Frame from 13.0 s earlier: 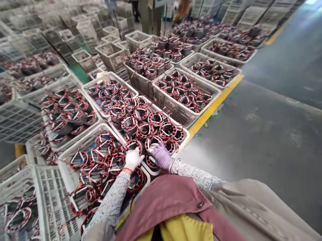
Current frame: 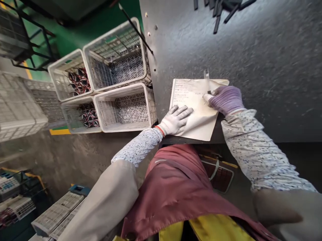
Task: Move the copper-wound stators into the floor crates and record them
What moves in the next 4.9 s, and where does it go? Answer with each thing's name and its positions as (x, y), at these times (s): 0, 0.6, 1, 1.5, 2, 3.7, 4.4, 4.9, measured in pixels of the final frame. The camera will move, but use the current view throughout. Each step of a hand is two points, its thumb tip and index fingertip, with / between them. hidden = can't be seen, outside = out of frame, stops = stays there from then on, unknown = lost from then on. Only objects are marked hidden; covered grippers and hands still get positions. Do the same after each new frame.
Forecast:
clear ballpoint pen: (207, 82) (214, 104) (207, 127) (206, 124) (204, 121) (248, 130) (259, 97) (208, 107)
left hand: (186, 127)/(190, 118) (190, 127)/(195, 118) (190, 125)/(196, 117) (191, 126)/(197, 118) (190, 123)/(195, 116) (189, 124)/(195, 116) (190, 132)/(196, 123) (191, 129)/(196, 119)
right hand: (206, 97)/(211, 98) (198, 95)/(198, 92) (204, 113)/(206, 110) unknown

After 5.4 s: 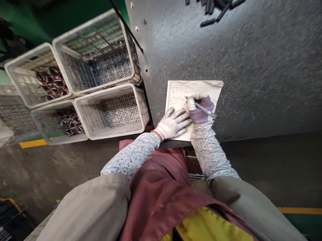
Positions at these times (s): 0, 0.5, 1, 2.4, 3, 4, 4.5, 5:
white paper notebook: (192, 108) (193, 108) (193, 108) (193, 108) (187, 109) (187, 119) (187, 120) (182, 123)
clear ballpoint pen: (202, 108) (201, 109) (202, 109) (202, 109) (211, 104) (191, 88) (189, 90) hidden
left hand: (187, 130)/(191, 120) (187, 129)/(190, 121) (186, 129)/(191, 121) (186, 129)/(190, 121) (184, 126)/(187, 119) (181, 96)/(179, 94) (183, 95)/(182, 94) (174, 98)/(173, 98)
right hand: (190, 96)/(193, 100) (188, 97)/(191, 102) (189, 96)/(191, 101) (191, 96)/(193, 102) (194, 101)/(195, 108) (187, 102)/(192, 87) (186, 102)/(194, 85) unknown

